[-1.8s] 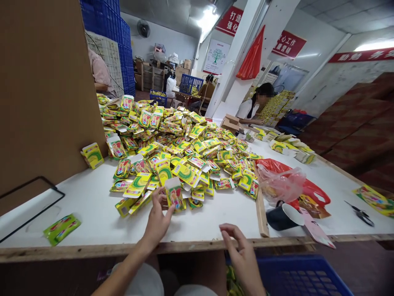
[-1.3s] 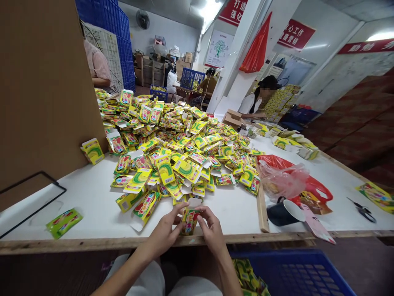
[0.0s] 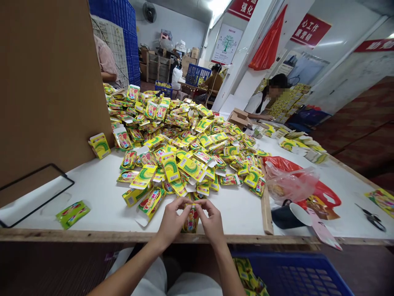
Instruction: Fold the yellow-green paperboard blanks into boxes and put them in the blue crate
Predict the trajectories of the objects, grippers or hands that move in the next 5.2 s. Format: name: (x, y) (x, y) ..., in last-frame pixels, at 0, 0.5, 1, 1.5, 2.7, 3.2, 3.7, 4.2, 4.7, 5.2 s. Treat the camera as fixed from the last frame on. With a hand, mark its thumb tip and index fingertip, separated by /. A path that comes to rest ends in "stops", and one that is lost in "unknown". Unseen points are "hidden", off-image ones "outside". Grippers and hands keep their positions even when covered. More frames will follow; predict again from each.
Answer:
yellow-green paperboard box: (190, 218) (256, 254) hidden hidden hidden hidden hidden hidden hidden hidden
yellow-green paperboard box: (151, 203) (153, 198) (184, 209) (186, 218) (204, 226) hidden hidden hidden hidden hidden
yellow-green paperboard box: hidden hidden hidden (167, 189) (167, 189) (167, 192) (184, 219) (185, 221) (184, 219) (251, 260)
left hand: (191, 206)/(194, 206) (154, 208)/(151, 194) (173, 205)/(177, 191) (183, 213)/(190, 207) (174, 203)/(176, 196) (167, 196)/(166, 183) (181, 213)/(186, 208) (186, 215)/(189, 212) (184, 209)/(188, 206) (170, 184)/(160, 172)
right hand: (197, 206)/(195, 205) (250, 233)/(248, 229) (186, 209)/(190, 199) (194, 208)/(190, 208) (213, 217)/(210, 215) (203, 221)/(204, 213) (193, 213)/(191, 208) (192, 214)/(188, 210) (192, 209)/(189, 208) (246, 231)/(244, 229)

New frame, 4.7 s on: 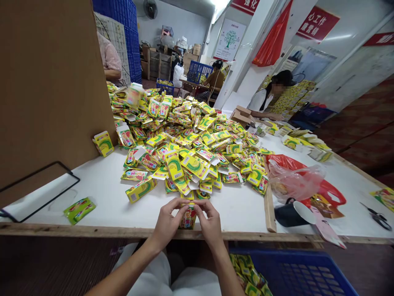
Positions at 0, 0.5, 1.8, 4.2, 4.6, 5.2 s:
yellow-green paperboard box: (188, 215) (255, 256) hidden hidden hidden hidden
yellow-green paperboard box: (174, 165) (174, 165) (192, 216) hidden hidden hidden
yellow-green paperboard box: (140, 190) (140, 190) (140, 190) (199, 210) (196, 216) (197, 219)
left hand: (188, 206)/(191, 203) (173, 181)/(164, 169) (189, 209)/(194, 202) unknown
right hand: (196, 206)/(193, 205) (250, 228)/(248, 226) (200, 206)/(198, 205) (194, 206)/(193, 199) (194, 206)/(192, 202) (197, 211)/(193, 207)

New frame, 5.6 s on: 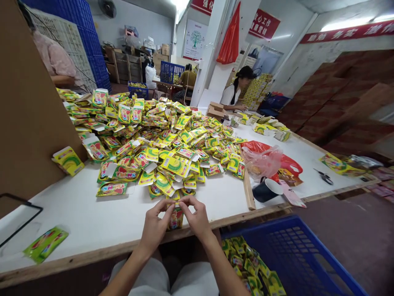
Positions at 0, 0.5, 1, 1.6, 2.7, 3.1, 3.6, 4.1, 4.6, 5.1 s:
yellow-green paperboard box: (176, 216) (229, 230) hidden hidden hidden hidden hidden hidden hidden hidden
yellow-green paperboard box: (177, 165) (177, 165) (177, 174) (178, 212) (175, 215) (174, 216) (224, 225) hidden hidden hidden
yellow-green paperboard box: hidden hidden hidden (154, 191) (154, 191) (154, 191) (154, 191) (166, 211) (170, 218) (169, 220)
left hand: (174, 207)/(176, 203) (168, 193)/(170, 179) (178, 180)/(180, 175) (176, 212)/(174, 197) (174, 204)/(176, 201) (173, 204)/(175, 203) (147, 191)/(149, 178) (162, 202)/(166, 201) (166, 217)/(167, 204) (167, 214)/(170, 209)
right hand: (182, 203)/(179, 205) (225, 212)/(223, 215) (201, 208)/(200, 203) (186, 208)/(184, 201) (179, 201)/(178, 201) (180, 204)/(179, 204) (224, 211)/(221, 211) (181, 217)/(181, 209) (179, 211)/(176, 205) (175, 210)/(171, 208)

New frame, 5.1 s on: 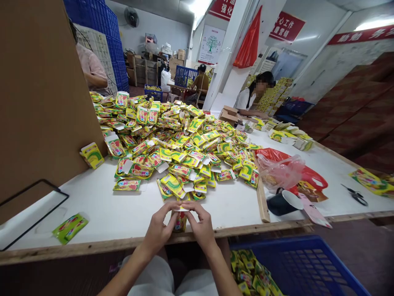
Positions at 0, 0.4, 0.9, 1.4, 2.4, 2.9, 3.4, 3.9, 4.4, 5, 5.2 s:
yellow-green paperboard box: (173, 186) (173, 186) (173, 186) (173, 186) (173, 189) (177, 216) (184, 218) (183, 219) (183, 220) hidden hidden
yellow-green paperboard box: hidden hidden hidden hidden hidden (170, 189) (170, 189) (170, 189) (170, 189) (179, 201) (184, 212)
left hand: (178, 214)/(181, 210) (177, 208)/(180, 206) (177, 203)/(181, 200) (177, 216)/(183, 211) (166, 191)/(165, 183) (171, 208)/(171, 199) (181, 211)/(184, 209) (183, 207)/(184, 205) (182, 211)/(185, 206) (172, 216)/(192, 208) (175, 212)/(186, 197)
right hand: (186, 212)/(182, 209) (184, 205)/(182, 205) (184, 201)/(181, 203) (183, 214)/(180, 210) (181, 213)/(180, 202) (191, 209)/(191, 202) (192, 207)/(188, 208) (189, 207)/(187, 205) (189, 212)/(188, 211) (202, 218)/(201, 204) (187, 213)/(191, 200)

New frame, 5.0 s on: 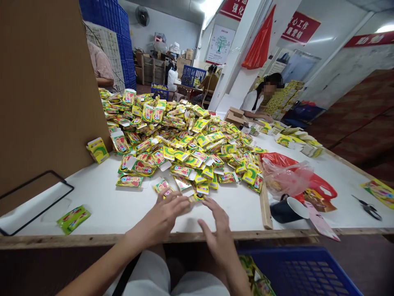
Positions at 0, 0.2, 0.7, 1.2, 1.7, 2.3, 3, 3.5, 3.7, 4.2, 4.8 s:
yellow-green paperboard box: (180, 200) (185, 212) (183, 219) (184, 219) (183, 218) hidden hidden hidden hidden hidden hidden
yellow-green paperboard box: (163, 188) (163, 188) (163, 188) (163, 188) (163, 188) (164, 190) (181, 220) (179, 216) (178, 218) (176, 220) (174, 217)
left hand: (172, 215)/(193, 208) (175, 211)/(187, 197) (183, 212)/(191, 209) (184, 212)/(189, 209) (184, 207)/(187, 206) (170, 195)/(166, 183) (178, 215)/(177, 206) (175, 214)/(180, 208) (178, 217)/(183, 211) (178, 208)/(182, 209) (179, 217)/(184, 215)
right hand: (202, 219)/(201, 205) (187, 213)/(191, 200) (191, 210)/(190, 207) (191, 212)/(188, 208) (190, 208)/(188, 207) (244, 229)/(244, 228) (189, 215)/(189, 209) (188, 212)/(186, 209) (187, 216)/(187, 208) (185, 210)/(183, 208) (185, 216)/(181, 215)

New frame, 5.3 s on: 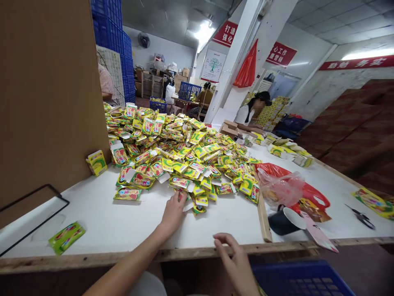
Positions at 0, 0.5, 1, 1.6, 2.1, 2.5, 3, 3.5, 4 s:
yellow-green paperboard box: (184, 199) (184, 195) (184, 224) (185, 232) (185, 229) (184, 229) (184, 231) (184, 230) (245, 253)
left hand: (184, 211)/(187, 196) (183, 198)/(186, 199) (183, 221)/(183, 210) (183, 224)/(190, 219) (186, 215)/(189, 216) (185, 221)/(188, 216) (184, 219)/(188, 217) (182, 223)/(184, 211) (149, 196)/(146, 185)
right hand: (219, 239)/(216, 239) (191, 225)/(187, 229) (192, 226)/(197, 215) (190, 221)/(187, 217) (192, 213)/(189, 215) (191, 213)/(188, 215) (191, 216)/(188, 218) (191, 224)/(195, 212) (248, 237)/(245, 235)

